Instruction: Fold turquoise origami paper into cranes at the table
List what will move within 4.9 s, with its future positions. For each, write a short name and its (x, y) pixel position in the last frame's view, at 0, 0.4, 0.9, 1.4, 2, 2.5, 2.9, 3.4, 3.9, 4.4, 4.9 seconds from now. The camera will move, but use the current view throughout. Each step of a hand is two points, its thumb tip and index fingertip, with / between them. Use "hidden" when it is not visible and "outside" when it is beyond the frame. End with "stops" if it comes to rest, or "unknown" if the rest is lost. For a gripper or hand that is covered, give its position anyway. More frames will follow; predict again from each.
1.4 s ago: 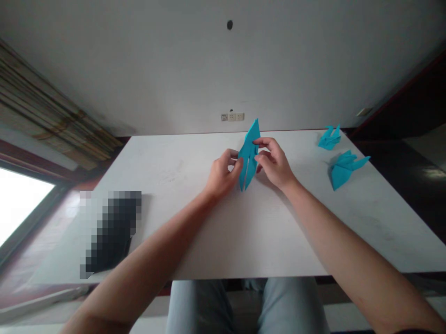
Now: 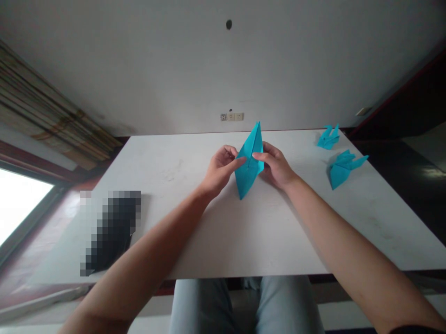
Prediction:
turquoise origami paper: (249, 160) (244, 156) (241, 154) (249, 147) (244, 146) (244, 154) (246, 151) (245, 155) (246, 152) (242, 156) (245, 151)
left hand: (251, 158)/(234, 157) (243, 151)/(228, 150) (237, 148)/(226, 148) unknown
right hand: (249, 155)/(254, 154) (244, 159)/(252, 157) (247, 153)/(252, 145) (248, 151)/(257, 151) (258, 143)/(254, 151) (245, 155)/(248, 148) (253, 148)/(254, 147) (244, 159)/(253, 150) (250, 150)/(258, 153) (247, 157)/(255, 161) (254, 150)/(262, 154)

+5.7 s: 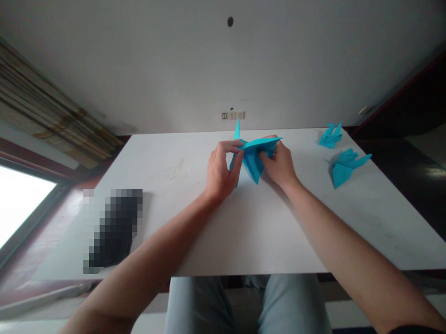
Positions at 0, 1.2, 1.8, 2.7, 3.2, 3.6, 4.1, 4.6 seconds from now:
turquoise origami paper: (252, 153) (252, 151) (246, 152) (249, 137) (244, 124) (251, 127) (250, 130) (260, 133)
left hand: (243, 151)/(238, 154) (226, 157)/(241, 149) (227, 144)/(229, 144) (239, 150)/(236, 146) (236, 149)/(230, 150) (242, 153)/(240, 152) (242, 150)/(236, 145) (247, 153)/(240, 145)
right hand: (256, 149)/(260, 148) (260, 144)/(261, 138) (261, 142)/(261, 140) (260, 147)/(269, 144) (263, 146)/(264, 137) (246, 152)/(250, 147) (253, 142)/(256, 151) (258, 141)/(264, 142)

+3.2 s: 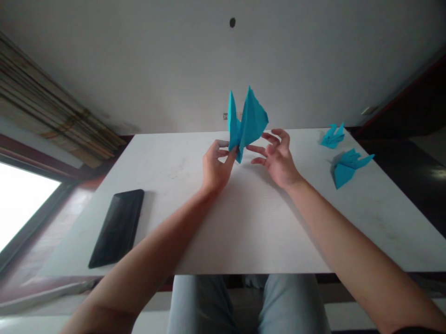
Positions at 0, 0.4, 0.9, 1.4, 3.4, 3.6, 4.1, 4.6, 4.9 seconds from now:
turquoise origami paper: (246, 123) (253, 127) (252, 130) (262, 133) (252, 130) (259, 130) (268, 133) (257, 155) (253, 155)
left hand: (238, 148)/(232, 149) (244, 152)/(242, 151) (244, 149)/(238, 145) (249, 152)/(242, 145) (223, 149)/(224, 152) (232, 152)/(226, 145) (248, 168)/(234, 148) (235, 143)/(228, 157) (225, 149)/(218, 145)
right hand: (265, 145)/(266, 136) (248, 151)/(251, 147) (255, 142)/(258, 151) (260, 141)/(266, 142) (274, 133)/(274, 130) (280, 132)/(284, 130) (291, 127)/(295, 125) (277, 132)/(280, 134) (272, 143)/(282, 128)

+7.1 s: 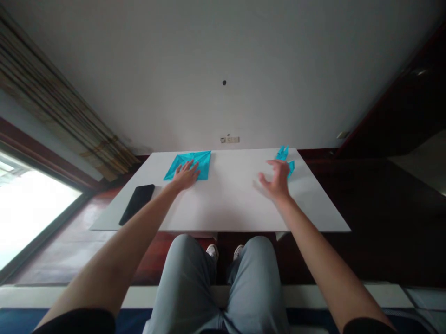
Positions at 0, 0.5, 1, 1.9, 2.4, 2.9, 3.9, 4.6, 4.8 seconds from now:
turquoise paper crane: (291, 168) (260, 165) (229, 162) (223, 156) (223, 164) (224, 164) (223, 161) stops
left hand: (199, 172)/(200, 165) (218, 174)/(222, 169) (227, 168)/(222, 159) (219, 161)/(215, 155) (217, 159)/(218, 155) (216, 157)/(217, 160) (217, 159)/(214, 157) (220, 161)/(215, 164) (220, 161)/(215, 165)
right hand: (260, 174)/(265, 162) (253, 161)/(259, 167) (224, 159)/(228, 159) (219, 164)/(222, 161) (219, 162)/(220, 164) (220, 160)/(219, 162) (220, 162)/(228, 159) (220, 163)/(224, 163) (219, 164)/(224, 162)

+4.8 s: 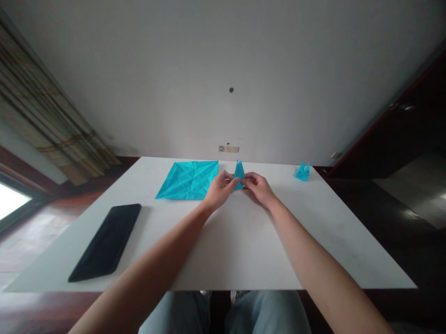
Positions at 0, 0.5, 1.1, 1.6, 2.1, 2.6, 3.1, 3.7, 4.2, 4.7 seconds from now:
left hand: (241, 178)/(232, 181) (239, 176)/(229, 173) (240, 176)/(231, 176) (236, 171)/(234, 173) (236, 178)/(226, 175) (240, 174)/(236, 172) (240, 173)/(239, 174) (238, 174)/(234, 173) (236, 172)/(233, 171) (235, 171)/(229, 176)
right hand: (239, 181)/(242, 179) (238, 181)/(243, 179) (239, 179)/(243, 173) (242, 181)/(240, 182) (237, 184)/(244, 170) (240, 178)/(240, 169) (241, 177)/(243, 169) (239, 179)/(238, 171) (238, 181)/(239, 180) (234, 185)/(237, 183)

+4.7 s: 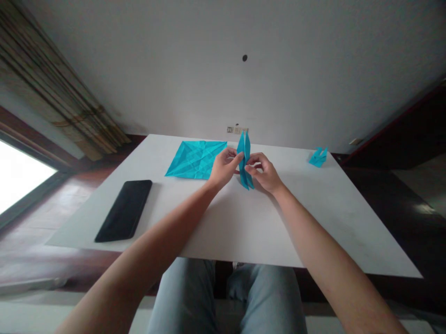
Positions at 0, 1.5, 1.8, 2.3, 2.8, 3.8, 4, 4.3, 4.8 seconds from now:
turquoise paper crane: (244, 161) (244, 150) (245, 150) (244, 153) (244, 154) (245, 153) (246, 154) (248, 155) (244, 156)
left hand: (245, 153)/(238, 157) (253, 161)/(241, 155) (245, 161)/(238, 154) (242, 163)/(237, 156) (239, 154)/(236, 157) (241, 154)/(234, 155) (243, 149)/(236, 148) (251, 155)/(242, 151) (245, 158)/(239, 148)
right hand: (243, 167)/(246, 165) (245, 166)/(252, 161) (245, 163)/(250, 162) (243, 162)/(247, 165) (242, 168)/(249, 170) (250, 156)/(252, 164) stops

